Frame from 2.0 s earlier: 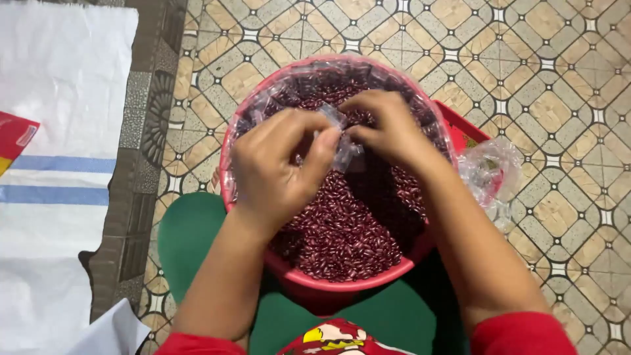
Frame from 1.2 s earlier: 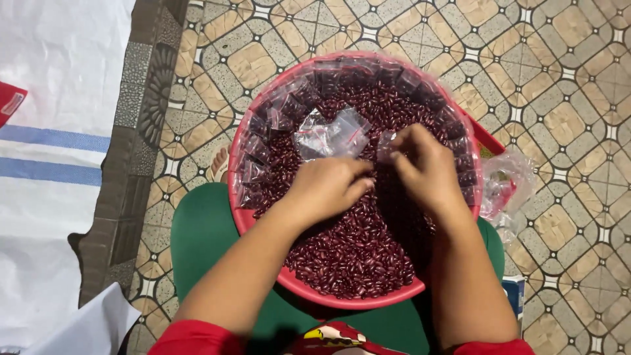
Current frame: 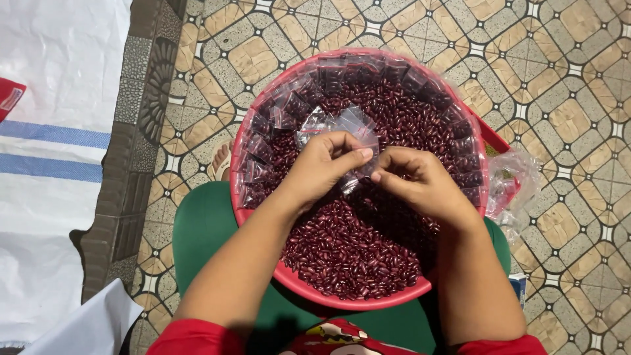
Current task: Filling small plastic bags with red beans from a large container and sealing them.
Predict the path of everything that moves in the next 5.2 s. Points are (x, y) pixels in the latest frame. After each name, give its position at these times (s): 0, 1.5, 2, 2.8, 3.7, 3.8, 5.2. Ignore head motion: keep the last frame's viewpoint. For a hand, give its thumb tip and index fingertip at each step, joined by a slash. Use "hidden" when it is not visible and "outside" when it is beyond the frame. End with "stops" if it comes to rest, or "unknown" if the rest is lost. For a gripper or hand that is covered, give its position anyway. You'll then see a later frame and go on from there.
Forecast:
small clear zip bag: (367, 166) (379, 162) (373, 168) (359, 157) (360, 156) (359, 158) (377, 178)
left hand: (369, 156)/(369, 154) (382, 183)/(384, 155) (383, 192)/(383, 164) (378, 171)/(375, 149) (376, 163)/(369, 145) (375, 165)/(369, 146) (380, 194)/(376, 165)
right hand: (375, 177)/(378, 182) (395, 160)/(401, 145) (387, 171)/(379, 177) (410, 149)/(404, 134) (386, 180)/(381, 176) (402, 158)/(395, 161) (453, 124)/(441, 156)

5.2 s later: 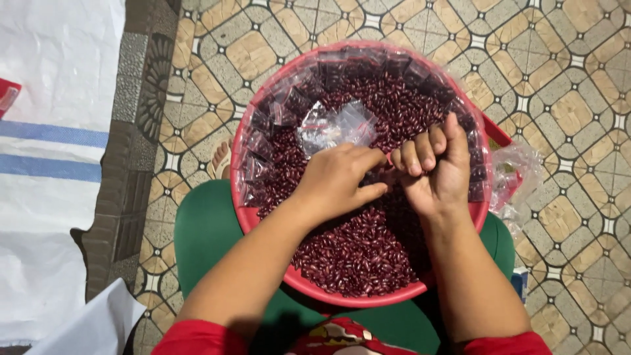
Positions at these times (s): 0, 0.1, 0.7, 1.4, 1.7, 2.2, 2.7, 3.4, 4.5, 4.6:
small clear zip bag: (380, 174) (380, 173) (384, 173) (384, 172) (381, 161) (378, 155) (383, 156) (377, 145) (375, 156) (376, 157)
left hand: (383, 190)/(379, 160) (383, 190)/(379, 159) (385, 189)/(382, 163) (388, 185)/(386, 161) (384, 173)/(384, 146) (382, 165)/(382, 142) (384, 171)/(383, 143) (362, 137)/(376, 146) (373, 147)/(385, 146) (373, 148)/(384, 148)
right hand: (459, 118)/(446, 151) (460, 117)/(445, 152) (462, 118)/(445, 151) (455, 119)/(436, 140) (413, 133)/(413, 126) (384, 152)/(395, 130) (396, 151)/(409, 126) (395, 143)/(400, 139) (372, 159)/(376, 151) (372, 160)/(374, 154)

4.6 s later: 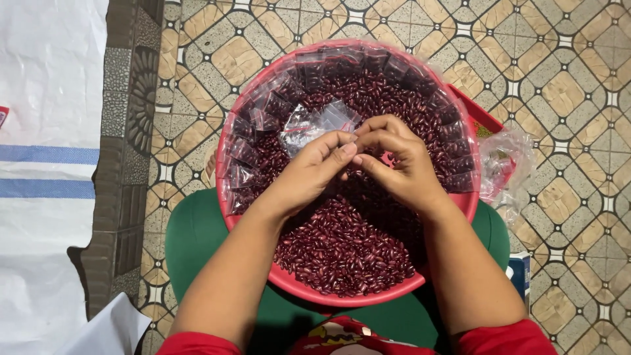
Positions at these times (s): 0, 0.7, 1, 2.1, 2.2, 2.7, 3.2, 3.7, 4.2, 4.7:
small clear zip bag: (357, 154) (354, 151) (352, 151) (249, 134) (243, 136) (245, 131) (252, 116) hidden hidden hidden
small clear zip bag: hidden hidden hidden hidden hidden hidden hidden hidden (352, 143) (339, 167)
left hand: (352, 145)/(365, 144) (348, 142)/(367, 148) (345, 140)/(366, 148) (267, 131)/(264, 122) (256, 136)/(253, 126) (248, 137)/(236, 143) (264, 118)/(255, 103) (331, 166)/(332, 132) (338, 154)/(333, 124) (357, 179)/(350, 166)
right hand: (352, 157)/(354, 151) (352, 155)/(359, 147) (350, 157)/(355, 145) (384, 133)/(392, 113) (382, 134)/(388, 114) (385, 125)/(392, 111) (387, 130)/(399, 113) (370, 146)/(367, 121) (363, 152)/(366, 146) (361, 164)/(350, 162)

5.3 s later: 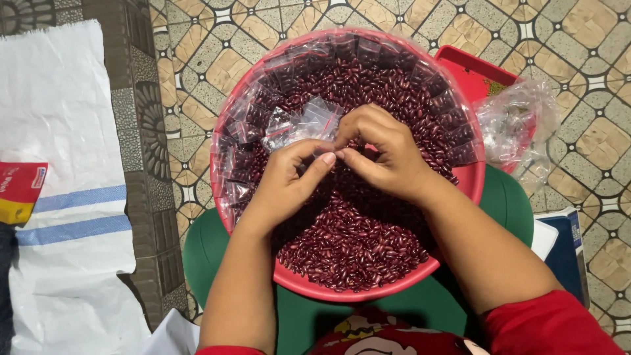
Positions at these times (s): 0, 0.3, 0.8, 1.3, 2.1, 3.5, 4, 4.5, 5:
small clear zip bag: (332, 158) (328, 163) (340, 166) (343, 172) (336, 170) (332, 166) (324, 155) (321, 155) (305, 144)
left hand: (329, 158)/(338, 152) (320, 152)/(342, 153) (332, 168)/(346, 165) (337, 188)/(345, 169) (337, 176)/(342, 159) (337, 167)/(346, 158) (342, 165)/(334, 145) (340, 163)/(334, 144) (314, 148)/(310, 131)
right hand: (336, 148)/(337, 147) (333, 151)/(337, 151) (339, 161)/(345, 164) (347, 165)/(355, 170) (342, 164)/(340, 167) (336, 167)/(336, 167) (340, 154)/(331, 151) (339, 158)/(337, 157) (356, 209)/(346, 165)

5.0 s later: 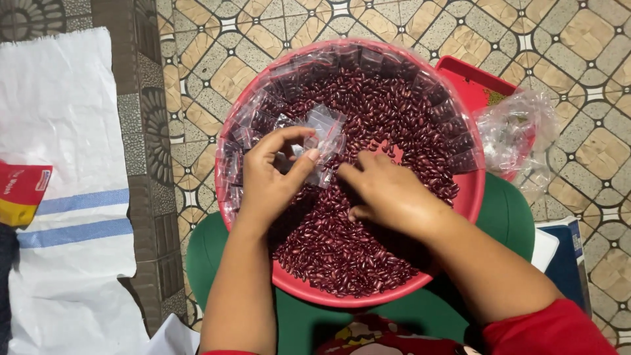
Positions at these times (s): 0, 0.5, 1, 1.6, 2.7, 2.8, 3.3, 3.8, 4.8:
small clear zip bag: (308, 150) (315, 152) (349, 176) (355, 177) (346, 170) (341, 164) (338, 174) (342, 171) (341, 167)
left hand: (317, 154)/(313, 136) (323, 156)/(325, 135) (357, 185)/(351, 163) (363, 186)/(355, 161) (352, 180)/(352, 159) (346, 173)/(350, 155) (332, 156)/(355, 158) (334, 153)/(354, 153) (337, 157)/(350, 153)
right hand: (356, 215)/(347, 171) (345, 202)/(351, 206) (406, 99)/(393, 126) (415, 97)/(418, 134) (402, 101)/(411, 139) (385, 113)/(397, 150) (348, 164)/(351, 150) (339, 162)/(343, 152) (336, 164)/(338, 160)

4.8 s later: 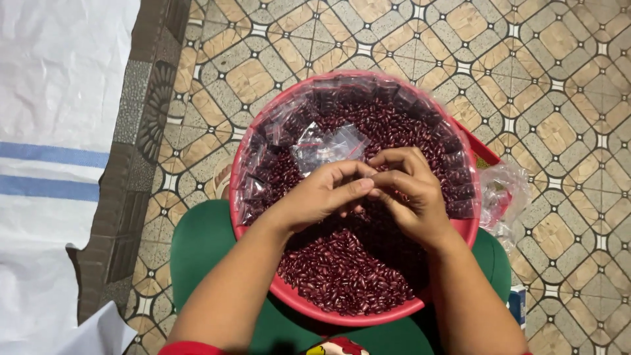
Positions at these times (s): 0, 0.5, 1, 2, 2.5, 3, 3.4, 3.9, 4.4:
small clear zip bag: (369, 192) (369, 190) (368, 207) (265, 182) (268, 177) hidden hidden hidden hidden
small clear zip bag: hidden hidden hidden hidden hidden hidden (371, 160) (361, 182) (355, 185)
left hand: (369, 182)/(377, 182) (368, 178)/(376, 184) (358, 198)/(376, 193) (191, 107)/(204, 96) (204, 106)/(216, 96) (336, 146)/(338, 140) (382, 166)/(386, 156) (366, 189)/(360, 183) (353, 171)/(352, 171)
right hand: (367, 188)/(368, 185) (365, 185)/(368, 181) (371, 195)/(374, 193) (283, 176)/(275, 183) (283, 176)/(272, 173) (365, 169)/(371, 155) (370, 178)/(372, 158) (372, 180)/(376, 158) (372, 177)/(371, 168)

